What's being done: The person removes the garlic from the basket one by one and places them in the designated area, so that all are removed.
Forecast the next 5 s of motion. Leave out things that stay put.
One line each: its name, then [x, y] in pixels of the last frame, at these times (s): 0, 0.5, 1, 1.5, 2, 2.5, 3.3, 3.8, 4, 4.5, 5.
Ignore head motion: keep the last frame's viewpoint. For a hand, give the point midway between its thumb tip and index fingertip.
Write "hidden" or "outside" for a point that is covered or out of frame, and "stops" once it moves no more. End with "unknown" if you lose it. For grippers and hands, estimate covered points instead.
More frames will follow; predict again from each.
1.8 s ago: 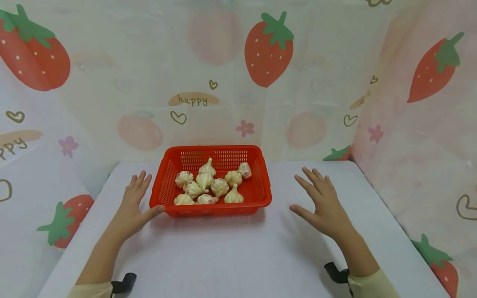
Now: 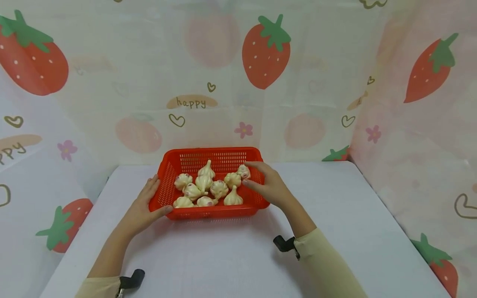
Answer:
white garlic bulb: [233, 198] [233, 198] [233, 198] [233, 198] [232, 198] [231, 198] [233, 193] [247, 187] [255, 186] [274, 180] [282, 174]
right hand: [240, 171] [232, 176] [230, 181] [229, 184] [230, 188] [230, 188] [235, 179] [251, 176] [259, 175] [278, 171] [284, 165]

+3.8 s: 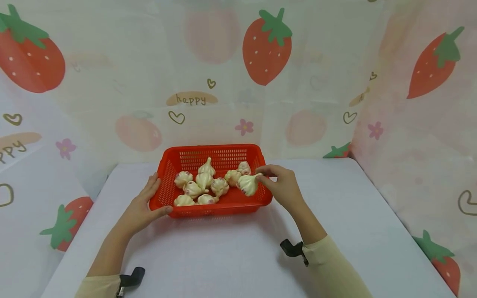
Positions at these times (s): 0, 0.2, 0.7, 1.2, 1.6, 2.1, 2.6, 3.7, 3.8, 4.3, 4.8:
white garlic bulb: [248, 185] [256, 184] [275, 178] [283, 171] [281, 170] [279, 172] [276, 175] stops
right hand: [252, 173] [260, 173] [279, 169] [285, 163] [282, 161] [278, 163] [276, 166] [274, 165] [274, 165] [274, 165] [262, 165]

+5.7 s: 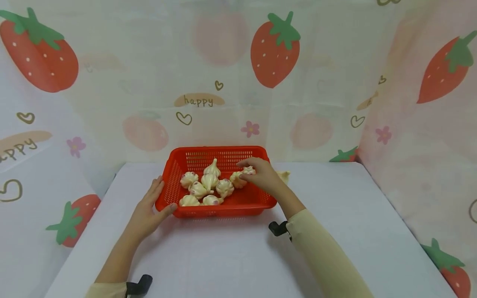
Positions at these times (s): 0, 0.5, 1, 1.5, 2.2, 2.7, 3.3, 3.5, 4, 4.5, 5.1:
white garlic bulb: [238, 180] [238, 180] [237, 180] [238, 180] [239, 180] [243, 181] [251, 185] [256, 187] [273, 192] [288, 192] [307, 185]
right hand: [236, 170] [233, 172] [230, 176] [231, 178] [232, 173] [239, 173] [249, 177] [255, 180] [272, 184] [289, 184] [307, 178]

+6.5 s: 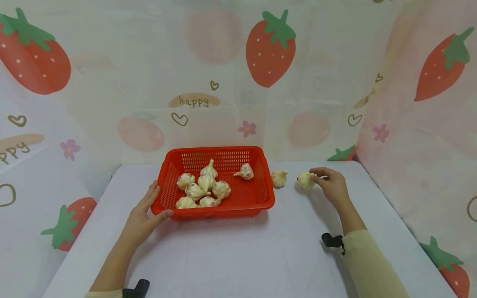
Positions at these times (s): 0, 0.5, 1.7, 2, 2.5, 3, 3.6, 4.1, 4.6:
white garlic bulb: [306, 180] [302, 179] [296, 178] stops
right hand: [303, 172] [300, 169] [298, 166] [298, 166] [292, 164] [273, 166] [245, 171] [223, 175] [213, 180]

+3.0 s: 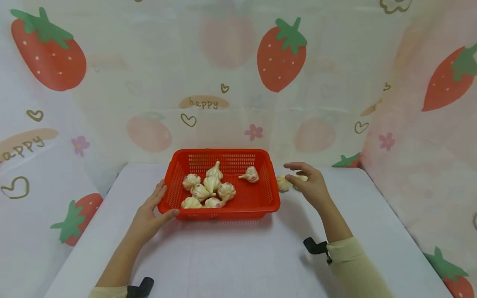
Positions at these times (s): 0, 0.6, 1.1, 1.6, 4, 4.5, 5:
right hand: [279, 170] [251, 173] [229, 177] [219, 181] unknown

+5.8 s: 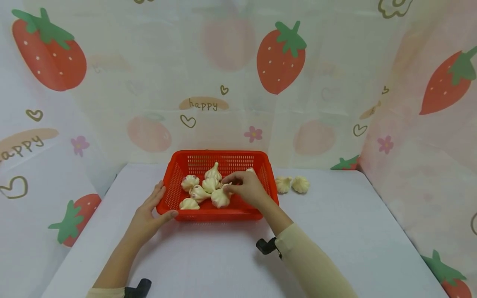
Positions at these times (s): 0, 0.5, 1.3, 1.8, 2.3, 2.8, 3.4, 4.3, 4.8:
white garlic bulb: [221, 197] [230, 191] [263, 190] [285, 189] [301, 190] [318, 188] [329, 189] [325, 183] [322, 184]
right hand: [222, 183] [233, 179] [267, 179] [288, 180] [303, 180] [320, 179] [328, 180] [323, 172] [319, 172]

